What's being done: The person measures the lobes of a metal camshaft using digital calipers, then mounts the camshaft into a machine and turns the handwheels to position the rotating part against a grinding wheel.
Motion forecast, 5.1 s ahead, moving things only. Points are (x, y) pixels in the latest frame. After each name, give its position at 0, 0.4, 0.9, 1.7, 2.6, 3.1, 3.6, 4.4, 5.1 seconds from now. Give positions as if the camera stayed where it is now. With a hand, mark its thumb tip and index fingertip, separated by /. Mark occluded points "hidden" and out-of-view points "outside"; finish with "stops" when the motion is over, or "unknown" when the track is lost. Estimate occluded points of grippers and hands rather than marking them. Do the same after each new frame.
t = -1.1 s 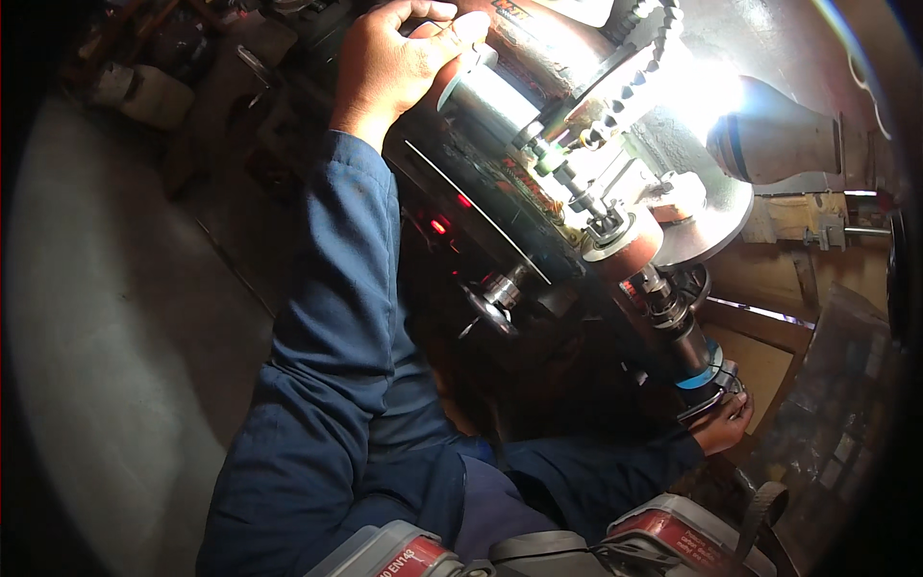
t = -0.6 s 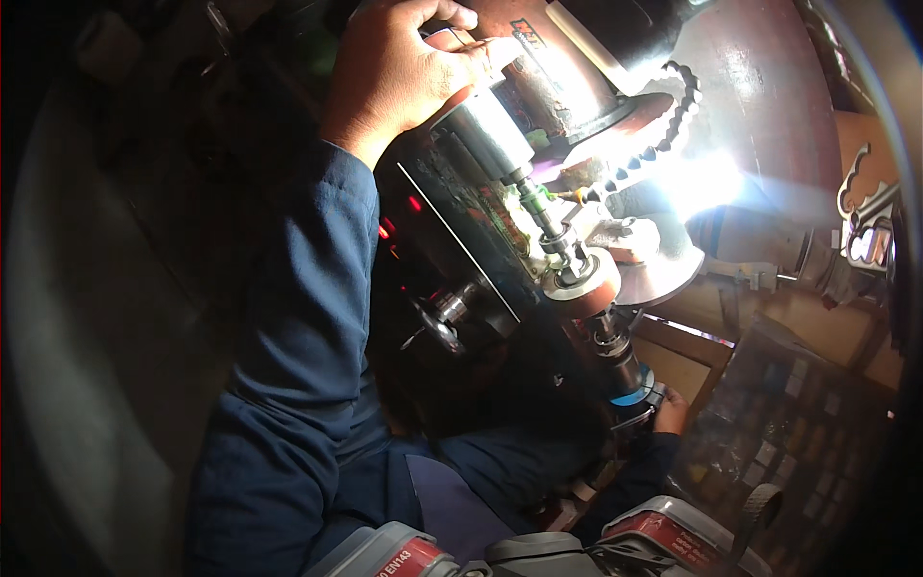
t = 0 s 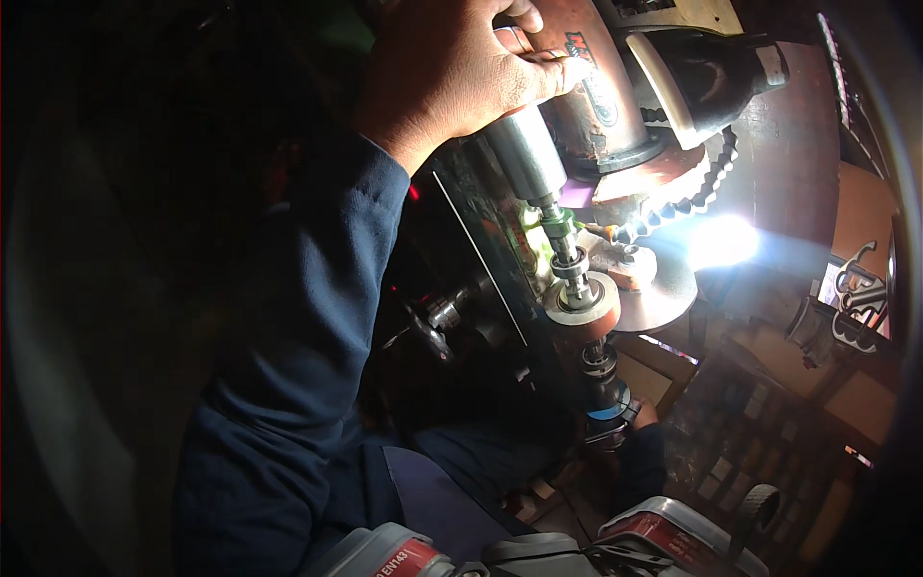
metal camshaft: (564, 248) (568, 245) (568, 239) (560, 234) (560, 232) (534, 216) (511, 207) (487, 186) (455, 159)
left hand: (542, 44)/(524, 32) (559, 40)/(527, 24) (551, 46)/(524, 28) (546, 44)/(532, 26) (532, 29)/(522, 13) (563, 48)/(536, 18) (550, 42)/(529, 17) (515, 19)/outside (511, 16)/outside
right hand: (617, 401)/(613, 400) (637, 406)/(632, 403) (640, 418)/(640, 412) (627, 435)/(633, 427) (632, 399)/(621, 394) (638, 430)/(640, 423) (624, 429)/(631, 422) (615, 446)/(628, 445) (626, 410)/(629, 403)

